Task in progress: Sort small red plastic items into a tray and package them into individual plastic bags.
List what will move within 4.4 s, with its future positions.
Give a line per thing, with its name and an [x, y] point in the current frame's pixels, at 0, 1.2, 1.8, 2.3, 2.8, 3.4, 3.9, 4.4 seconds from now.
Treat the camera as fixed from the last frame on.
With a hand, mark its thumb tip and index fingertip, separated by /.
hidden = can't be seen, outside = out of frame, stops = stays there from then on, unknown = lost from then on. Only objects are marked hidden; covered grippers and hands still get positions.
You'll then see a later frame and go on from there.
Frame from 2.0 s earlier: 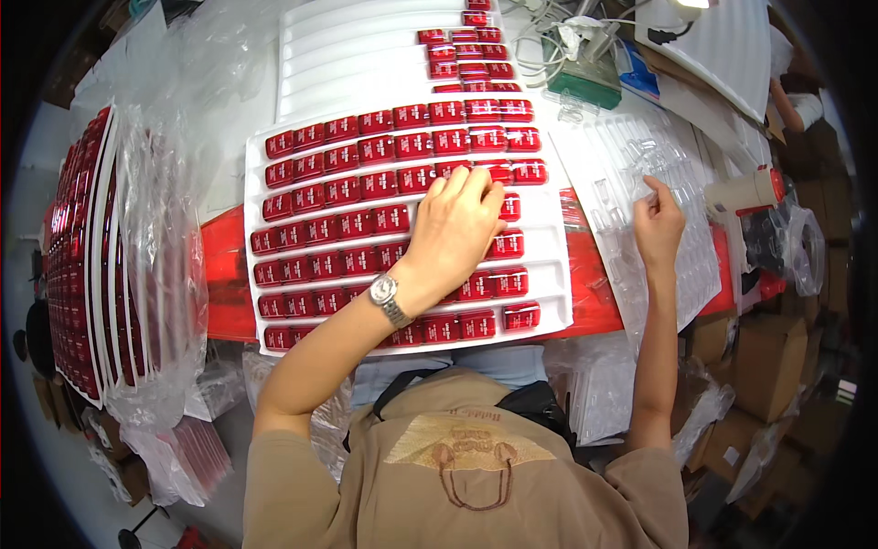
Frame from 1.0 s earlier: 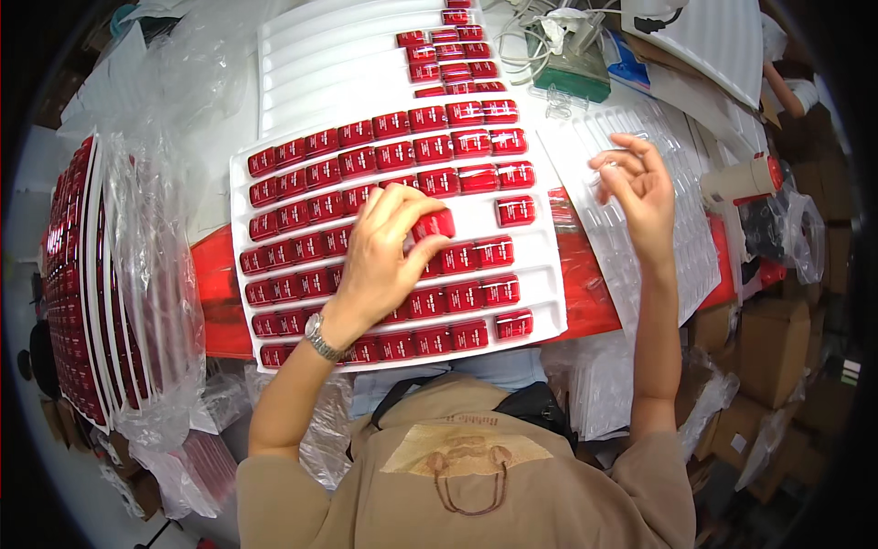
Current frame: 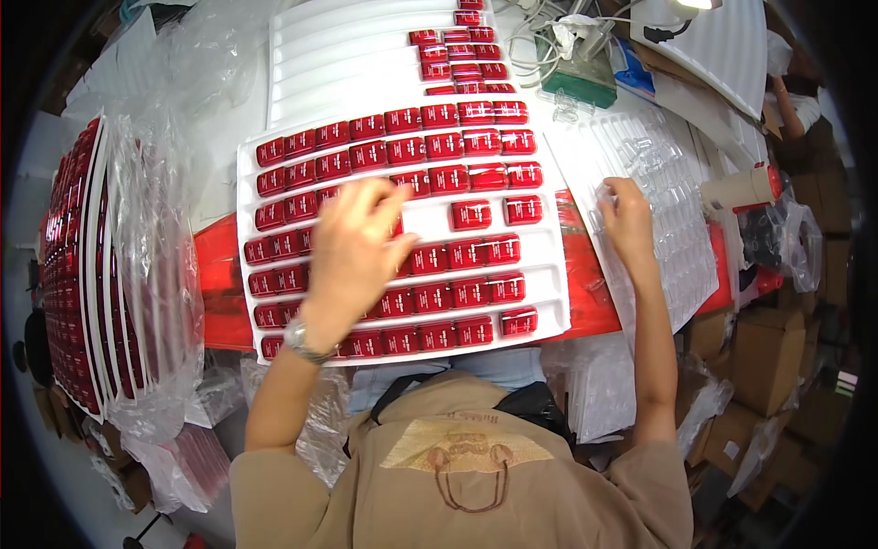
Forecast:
red plastic cap: [388, 225] [452, 216] stops
red plastic cap: [502, 248] [506, 249] [535, 245] stops
red plastic cap: [466, 254] hidden hidden [507, 281] [501, 248] stops
red plastic cap: [429, 259] hidden hidden hidden hidden [459, 242] [336, 208] [465, 250]
clear plastic insert: hidden hidden hidden hidden hidden [482, 220] [343, 197] hidden
clear plastic insert: hidden hidden hidden hidden hidden [455, 296] [450, 261] [559, 223]
left hand: [413, 234]/[406, 193] [508, 264]/[507, 237] [529, 269]/[529, 238] [506, 297]/[500, 264] [498, 265]/[494, 235] [458, 265]/[445, 236] [340, 230]/[325, 208] [460, 271]/[453, 239]
right hand: [605, 203]/[607, 182] [630, 196]/[624, 191] [616, 223]/[624, 211] [575, 235]/[580, 216] [611, 255]/[613, 226] [481, 228]/[485, 213] [429, 305]/[442, 252] [545, 238]/[558, 204]

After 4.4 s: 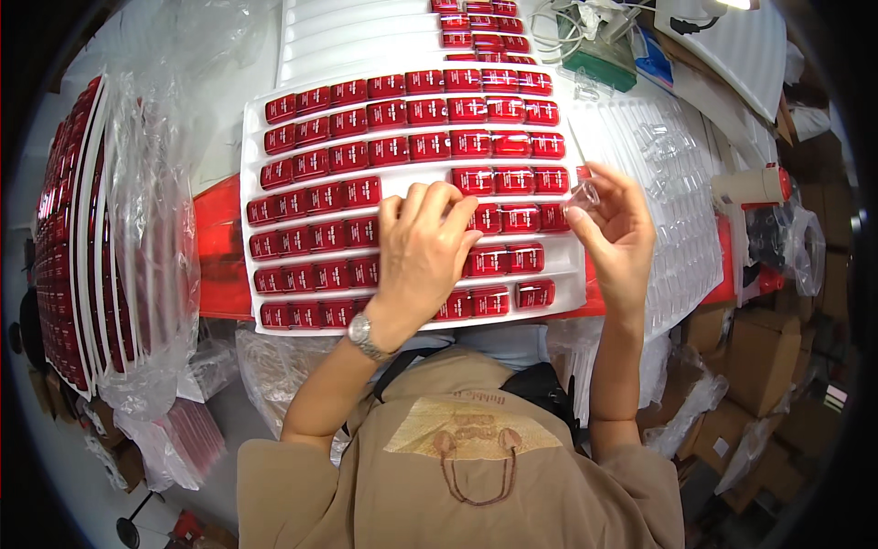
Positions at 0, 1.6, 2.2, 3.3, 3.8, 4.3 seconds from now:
red plastic cap: hidden [416, 234] [438, 224] stops
red plastic cap: hidden hidden [366, 232] [389, 244] [397, 228] [397, 228]
red plastic cap: [362, 232] hidden hidden hidden [342, 234] [354, 234]
clear plastic insert: hidden hidden [664, 203] [397, 239] hidden hidden
left hand: [476, 240]/[472, 205] [433, 257]/[415, 220] [383, 244]/[374, 213] [382, 272]/[373, 235] [343, 250]/[332, 224] [332, 214]/[327, 181]
right hand: [569, 210]/[583, 177] [415, 213]/[435, 170] [661, 201]/[659, 191] [407, 250]/[404, 204] [653, 189]/[666, 177] [606, 148]/[609, 132]

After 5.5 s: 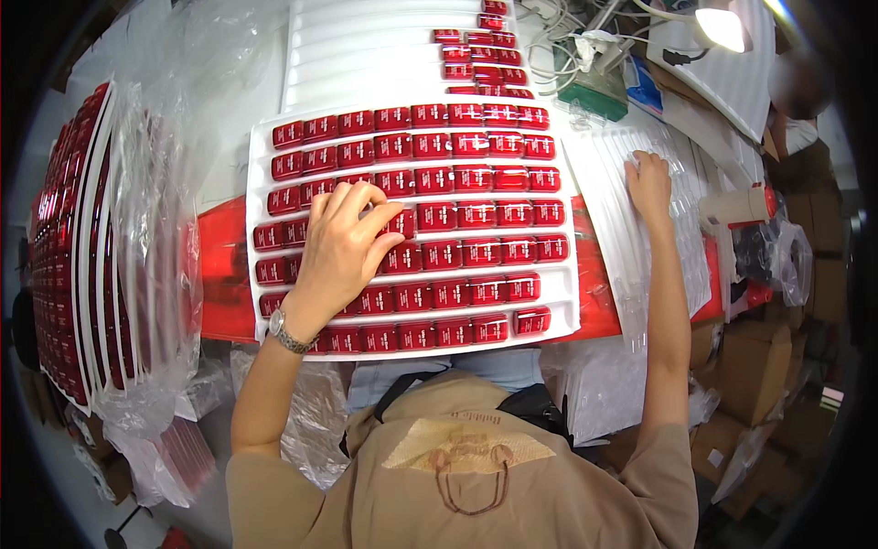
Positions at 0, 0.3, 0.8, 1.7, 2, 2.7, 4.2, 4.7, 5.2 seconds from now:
red plastic cap: hidden [304, 227] [296, 243] [321, 245] [373, 284] [364, 225] [350, 225] stops
red plastic cap: [269, 236] [269, 236] [269, 236] [269, 236] [269, 236] [269, 236] [270, 237] [379, 246] [294, 232]
red plastic cap: [270, 270] [270, 270] [270, 270] [270, 270] [270, 270] [270, 270] [270, 270] [270, 270] [295, 273]
clear plastic insert: hidden [651, 149] [571, 117] [366, 142] [404, 276] hidden hidden hidden hidden
clear plastic insert: hidden hidden hidden hidden hidden hidden [619, 172] [566, 184] [474, 209]
left hand: [397, 240]/[399, 207] [314, 241]/[312, 213] [310, 251]/[291, 226] [351, 259]/[324, 225] [403, 309]/[385, 262] [375, 239]/[371, 205] [277, 246]/[272, 225] [392, 253]/[383, 221] [299, 243]/[295, 214]
right hand: [631, 167]/[637, 155] [644, 152]/[643, 143] [572, 107]/[569, 104] [363, 117]/[355, 127] [411, 276]/[422, 262] [628, 173]/[642, 167] [621, 158]/[624, 142] [392, 274]/[375, 201] [348, 307]/[340, 287]

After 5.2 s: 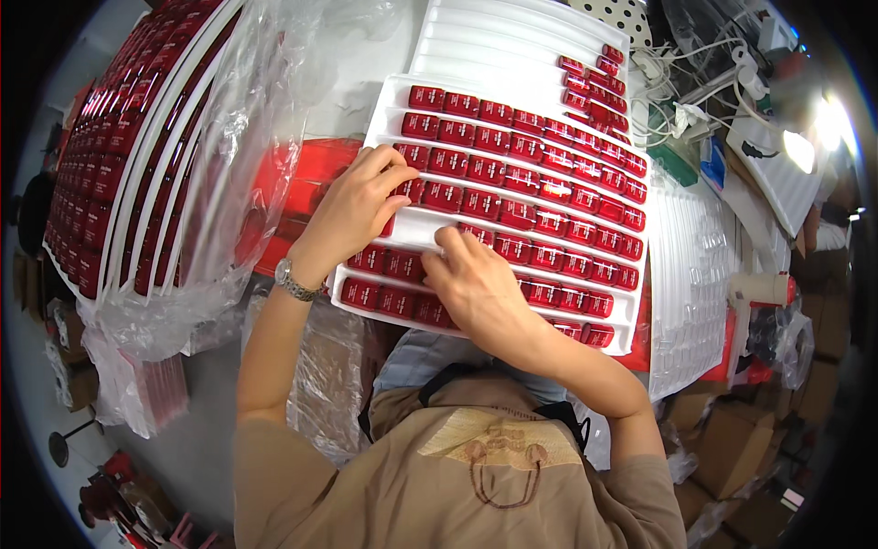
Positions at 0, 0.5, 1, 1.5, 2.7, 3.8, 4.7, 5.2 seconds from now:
red plastic cap: [408, 230] [450, 243] [435, 227] stops
red plastic cap: hidden hidden hidden hidden [418, 246] [409, 230] stops
red plastic cap: [598, 303] [598, 303] [598, 303] [598, 303] hidden [619, 308] [638, 357] [652, 376]
clear plastic insert: [588, 226] [481, 226] hidden hidden hidden hidden hidden hidden
left hand: [404, 203]/[411, 173] [456, 264]/[445, 227] [435, 243]/[439, 222] outside [424, 265]/[420, 226] [600, 318]/[615, 294] [601, 365]/[612, 331] [606, 377]/[618, 342]
right hand: [437, 280]/[438, 258] [470, 242]/[479, 199] [704, 257]/[719, 246] [694, 276]/[702, 269] [537, 214]/[522, 221] [659, 310]/[655, 302] [667, 365]/[645, 321] [673, 347]/[605, 310]

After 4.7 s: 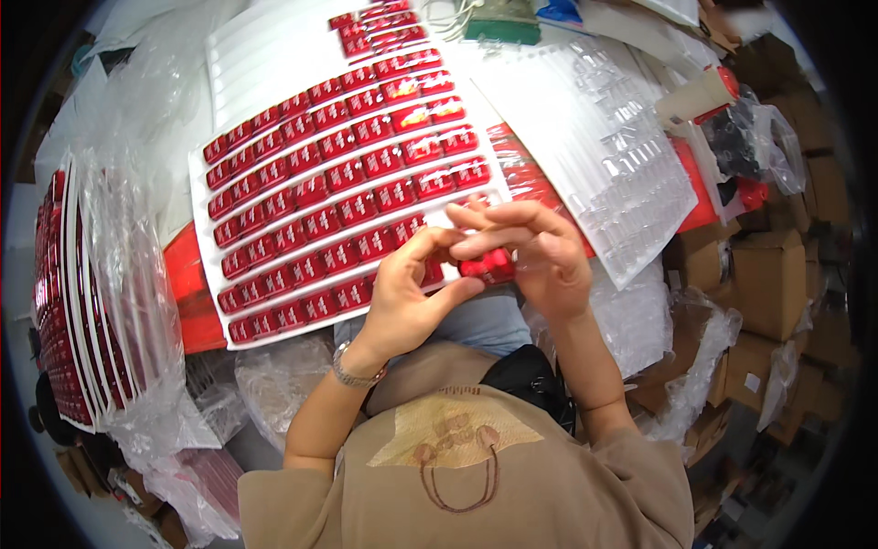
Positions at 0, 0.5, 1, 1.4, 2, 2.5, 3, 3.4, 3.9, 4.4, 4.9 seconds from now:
red plastic cap: [476, 261] [502, 276] [473, 213] [474, 202] stops
red plastic cap: hidden hidden hidden hidden [416, 222] [418, 232] [419, 219] [438, 215] stops
red plastic cap: hidden hidden hidden hidden [424, 264] [424, 264] [424, 264] [426, 264] [428, 283] [436, 260] [462, 252]
clear plastic insert: hidden hidden hidden hidden hidden [452, 209] [561, 203] [547, 210] [430, 268] [466, 243] hidden
white tray of clear inserts: [593, 155] [593, 155] [595, 152] [594, 144] [593, 134] stops
left hand: [482, 285]/[473, 240] [490, 297]/[487, 249] [487, 273]/[485, 228] [486, 269]/[485, 214] [417, 239]/[405, 214] [423, 252]/[408, 214] [425, 234]/[411, 210] [427, 286]/[419, 252] [452, 284]/[435, 257] [443, 283]/[427, 244] [461, 279]/[453, 242]
right hand: [550, 246]/[483, 209] [534, 219]/[431, 225] [653, 230]/[668, 226] [629, 211]/[646, 195] [640, 128]/[643, 134] [443, 221]/[443, 205] [581, 140]/[569, 136] [550, 155]/[542, 142] [439, 260]/[435, 241] [484, 223]/[489, 228] [601, 76]/[593, 83]

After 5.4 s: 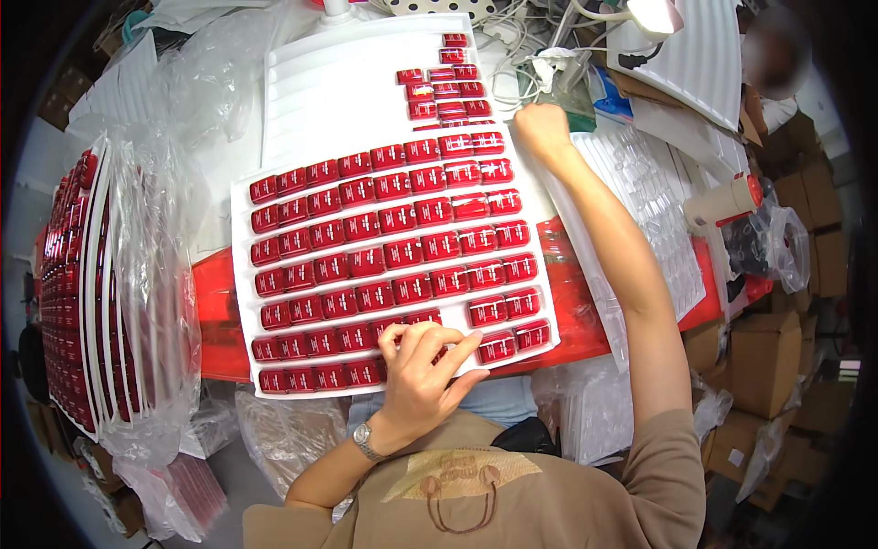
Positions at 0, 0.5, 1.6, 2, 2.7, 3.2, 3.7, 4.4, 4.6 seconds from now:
clear plastic insert: hidden [457, 162] [449, 205] [443, 195] [480, 232] [507, 243] hidden hidden hidden
crumpled white tissue: [554, 65] [554, 65] [470, 200] [520, 70] [487, 63] stops
left hand: [483, 375]/[475, 337] [450, 184]/[455, 180] [451, 221]/[455, 226] [423, 210]/[430, 212] [471, 272]/[476, 280] [492, 281]/[492, 302] [326, 288]/[348, 282] [382, 257]/[398, 266] [489, 119]/[488, 97]
right hand: [528, 125]/[531, 124] [497, 144]/[482, 141] [463, 199]/[454, 210] [560, 78]/[564, 68] [495, 242]/[479, 232] [542, 246]/[495, 237] [795, 221]/[780, 217] [533, 132]/[552, 127] [543, 140]/[559, 132]

